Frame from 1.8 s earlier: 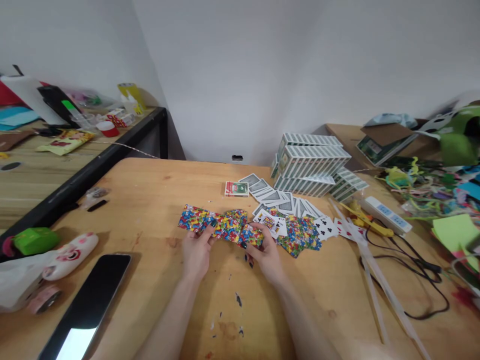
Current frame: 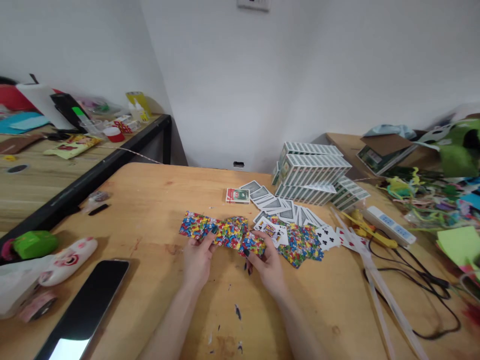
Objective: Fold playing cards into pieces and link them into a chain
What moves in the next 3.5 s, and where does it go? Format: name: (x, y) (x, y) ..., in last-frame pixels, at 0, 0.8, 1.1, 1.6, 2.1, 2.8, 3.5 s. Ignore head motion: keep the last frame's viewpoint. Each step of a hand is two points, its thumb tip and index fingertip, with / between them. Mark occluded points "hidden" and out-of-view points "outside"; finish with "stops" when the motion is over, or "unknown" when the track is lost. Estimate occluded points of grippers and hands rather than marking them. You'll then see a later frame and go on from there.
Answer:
chain of multicolored folded cards: (211, 229) (215, 231) (217, 233) stops
left hand: (216, 232)/(208, 231) (220, 234)/(214, 232) (222, 235)/(217, 233) (223, 236)/(220, 232) stops

